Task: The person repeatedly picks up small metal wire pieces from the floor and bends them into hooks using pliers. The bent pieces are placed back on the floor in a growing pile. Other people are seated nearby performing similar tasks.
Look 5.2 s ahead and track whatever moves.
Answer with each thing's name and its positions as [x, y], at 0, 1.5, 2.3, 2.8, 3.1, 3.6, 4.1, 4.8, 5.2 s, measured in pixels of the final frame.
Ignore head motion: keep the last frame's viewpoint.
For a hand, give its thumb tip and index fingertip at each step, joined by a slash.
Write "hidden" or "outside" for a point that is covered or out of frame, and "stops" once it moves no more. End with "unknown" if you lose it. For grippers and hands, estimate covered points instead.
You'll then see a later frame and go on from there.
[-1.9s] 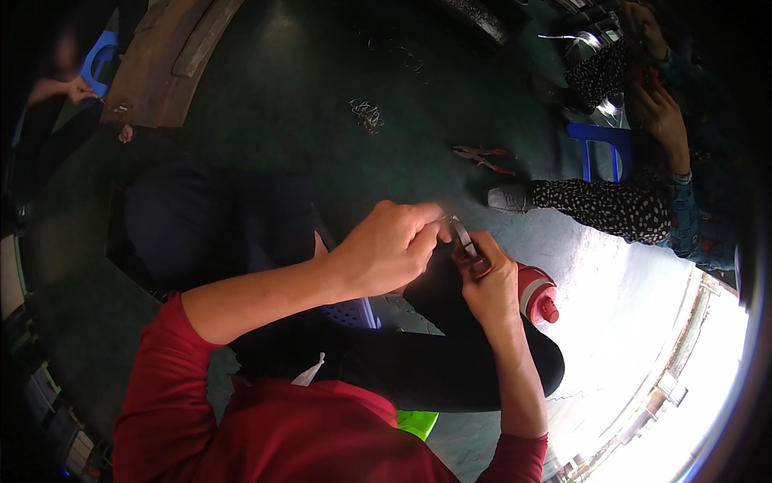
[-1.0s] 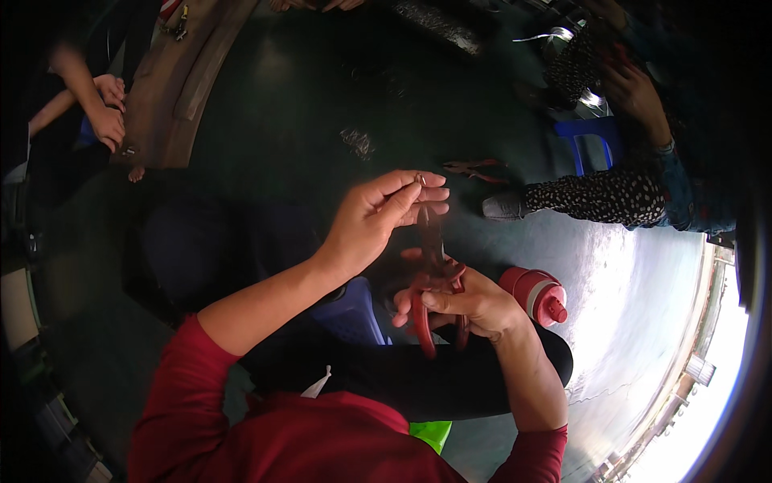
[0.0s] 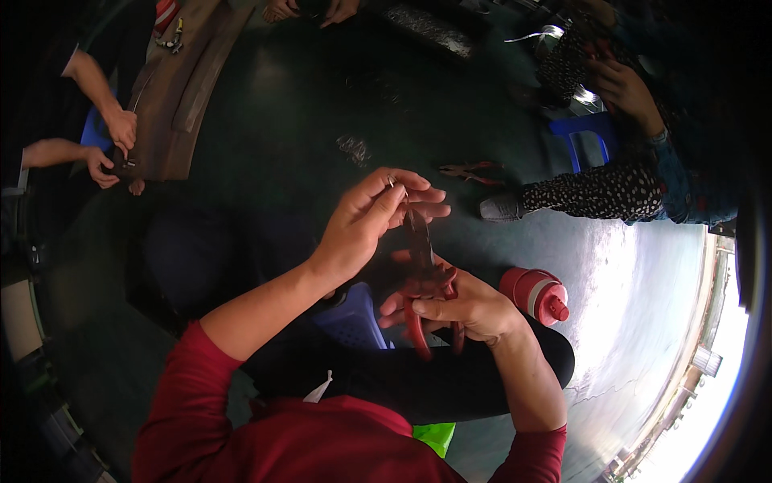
red-handled pliers: [427, 277] [461, 256] [456, 265] [457, 268] [457, 264] [457, 263] [458, 256] [464, 305] [467, 292]
small metal wire piece: [396, 188] [422, 209] [424, 226] [425, 227] [426, 227] [425, 232] [426, 224] hidden hidden
left hand: [397, 184]/[424, 185] [408, 203]/[386, 251] [406, 227]/[418, 229] [411, 229]/[426, 235] [410, 235]/[425, 239] [404, 240]/[418, 248] [409, 241]/[425, 247] [460, 36]/[438, 18] [365, 155]/[359, 153]
right hand: [414, 306]/[397, 255] [470, 274]/[462, 238] [449, 289]/[446, 267] [443, 291]/[441, 271] [449, 281]/[446, 264] [457, 272]/[450, 255] [454, 270]/[449, 247] [465, 307]/[468, 297] [463, 306]/[462, 282]

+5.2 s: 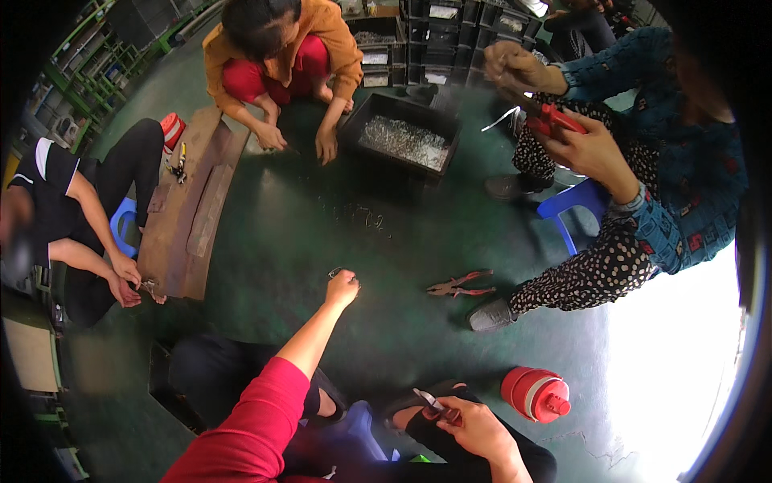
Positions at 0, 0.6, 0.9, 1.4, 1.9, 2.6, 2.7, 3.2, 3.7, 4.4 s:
red-handled pliers: [442, 411] [415, 384] [409, 381] [416, 373] [430, 381] [415, 384] [415, 384] [415, 386] [421, 382] [430, 377]
small metal wire piece: hidden hidden hidden [370, 251] [368, 316] [376, 350] [377, 351] [382, 349] [388, 352] [397, 353]
left hand: [357, 279]/[353, 277] [332, 275]/[331, 270] [339, 273]/[335, 271] [367, 252]/[370, 244] [362, 311]/[371, 310] [358, 347]/[374, 343] [358, 348]/[374, 345] [362, 349]/[378, 348] [359, 359]/[377, 356] [371, 360]/[384, 366]
right hand: [436, 424]/[437, 402] [406, 398]/[408, 385] [398, 392]/[391, 383] [402, 389]/[397, 377] [410, 397]/[411, 380] [399, 402]/[397, 383] [400, 403]/[398, 384] [398, 404]/[399, 390] [399, 405]/[404, 390] [415, 386]/[416, 377]

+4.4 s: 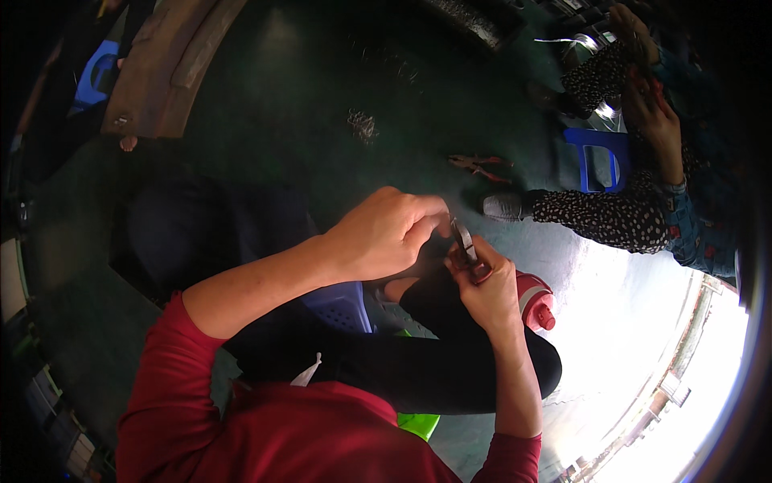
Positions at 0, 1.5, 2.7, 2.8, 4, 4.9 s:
red-handled pliers: [472, 256] [447, 248] [472, 244] [471, 244] [476, 241] [470, 246]
small metal wire piece: [450, 217] [440, 142] [444, 181] [447, 182] [441, 201] [448, 199]
left hand: [430, 219]/[439, 231] [436, 146]/[454, 144] [432, 159]/[447, 163] [433, 165]/[445, 173] [433, 195]/[432, 221] [433, 202]/[447, 211]
right hand: [452, 263]/[455, 252] [432, 270]/[410, 249] [454, 262]/[459, 250] [454, 261]/[460, 248] [481, 262]/[480, 228] [451, 262]/[454, 245]

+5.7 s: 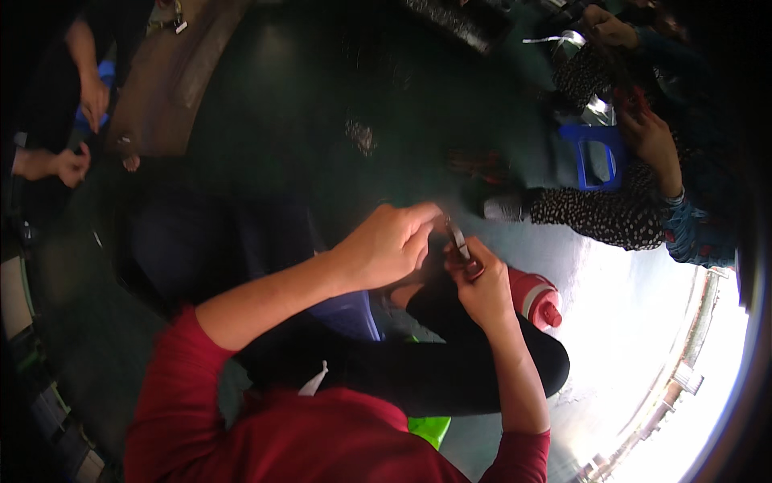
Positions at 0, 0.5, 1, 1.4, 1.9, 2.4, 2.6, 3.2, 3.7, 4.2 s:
red-handled pliers: [464, 254] [462, 283] [463, 297] [461, 295] [460, 299] [457, 301] [457, 302] [480, 284] [474, 245] [477, 231]
small metal wire piece: [445, 216] [415, 111] hidden hidden hidden hidden hidden hidden hidden hidden
small metal wire piece: hidden hidden hidden hidden [461, 196] [461, 196] [461, 196] [483, 158] [452, 150] [446, 141]
bunch of small wire pieces: [361, 136] [361, 136] [361, 136] [385, 131] [403, 162] stops
left hand: [426, 227]/[443, 229] [420, 111]/[416, 112] [367, 104]/[368, 101] [366, 151]/[369, 140] [362, 125]/[362, 124] [435, 182]/[434, 180] [461, 195]/[458, 192] [480, 165]/[484, 169] [466, 150]/[472, 148] [460, 138]/[468, 135]
right hand: [455, 265]/[453, 247] [480, 297]/[476, 280] [483, 307]/[477, 288] [464, 301]/[475, 289] [475, 306]/[474, 287] [473, 310]/[475, 291] [471, 311]/[476, 291] [496, 300]/[495, 277] [460, 268]/[454, 246] [457, 254]/[448, 236]

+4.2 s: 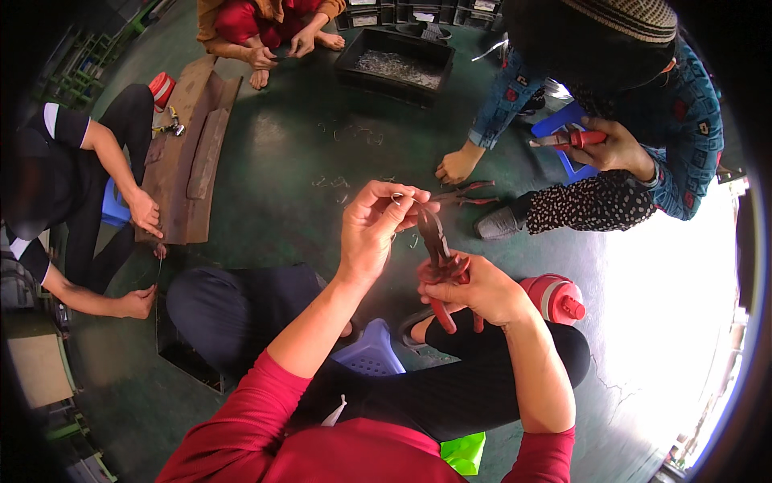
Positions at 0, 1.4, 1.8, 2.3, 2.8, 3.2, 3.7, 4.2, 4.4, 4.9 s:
red-handled pliers: [444, 266] [443, 277] [456, 296] [475, 300] [478, 297] [480, 288] [474, 279] [452, 311] [454, 311] [469, 290]
small metal wire piece: [401, 199] [421, 243] [435, 262] [456, 268] [458, 267] [458, 261] [450, 248] [434, 237] [434, 244] [443, 250]
left hand: [404, 197]/[409, 192] [396, 251]/[418, 245] [412, 273]/[434, 270] [433, 284]/[454, 276] [437, 285]/[452, 278] [438, 282]/[449, 273] [432, 262]/[445, 257] [429, 250]/[446, 242] [429, 254]/[448, 245] [427, 255]/[441, 253]
right hand: [427, 290]/[423, 275] [430, 300]/[429, 282] [445, 317]/[444, 301] [462, 316]/[465, 306] [464, 308]/[470, 304] [471, 297]/[475, 289] [468, 292]/[469, 277] [440, 333]/[422, 324] [442, 334]/[422, 327] [454, 304]/[459, 297]

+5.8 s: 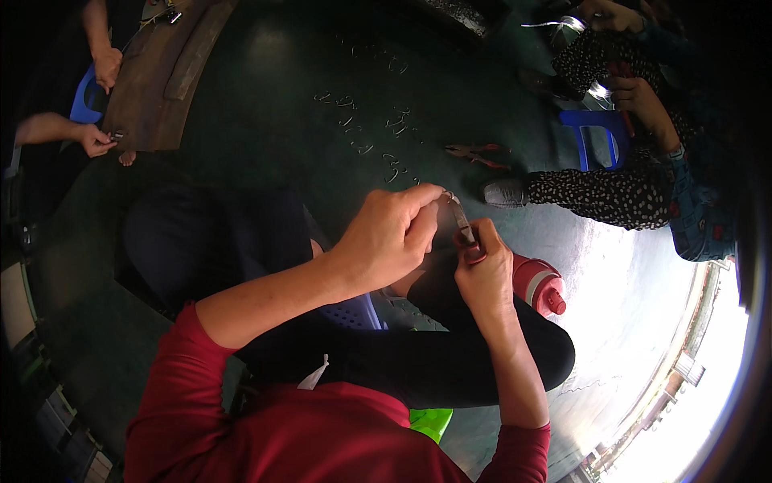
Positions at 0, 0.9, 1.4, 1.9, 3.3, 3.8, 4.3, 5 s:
red-handled pliers: [468, 238] [448, 273] [442, 284] [456, 278] [448, 250] [454, 247] stops
small metal wire piece: hidden hidden hidden [417, 148] [429, 194] [429, 203] [434, 212] [432, 209]
left hand: [434, 208]/[445, 200] [428, 52]/[420, 47] [401, 141]/[396, 136] [421, 150]/[416, 149] [410, 203]/[429, 201] [411, 210]/[426, 206] [410, 221]/[423, 220] [409, 224]/[418, 226]
right hand: [465, 245]/[467, 231] [459, 294]/[468, 272] [450, 290]/[461, 279] [461, 286]/[473, 272] [431, 274]/[436, 255] [438, 269]/[443, 259] [455, 259]/[448, 249] [454, 248]/[452, 233]

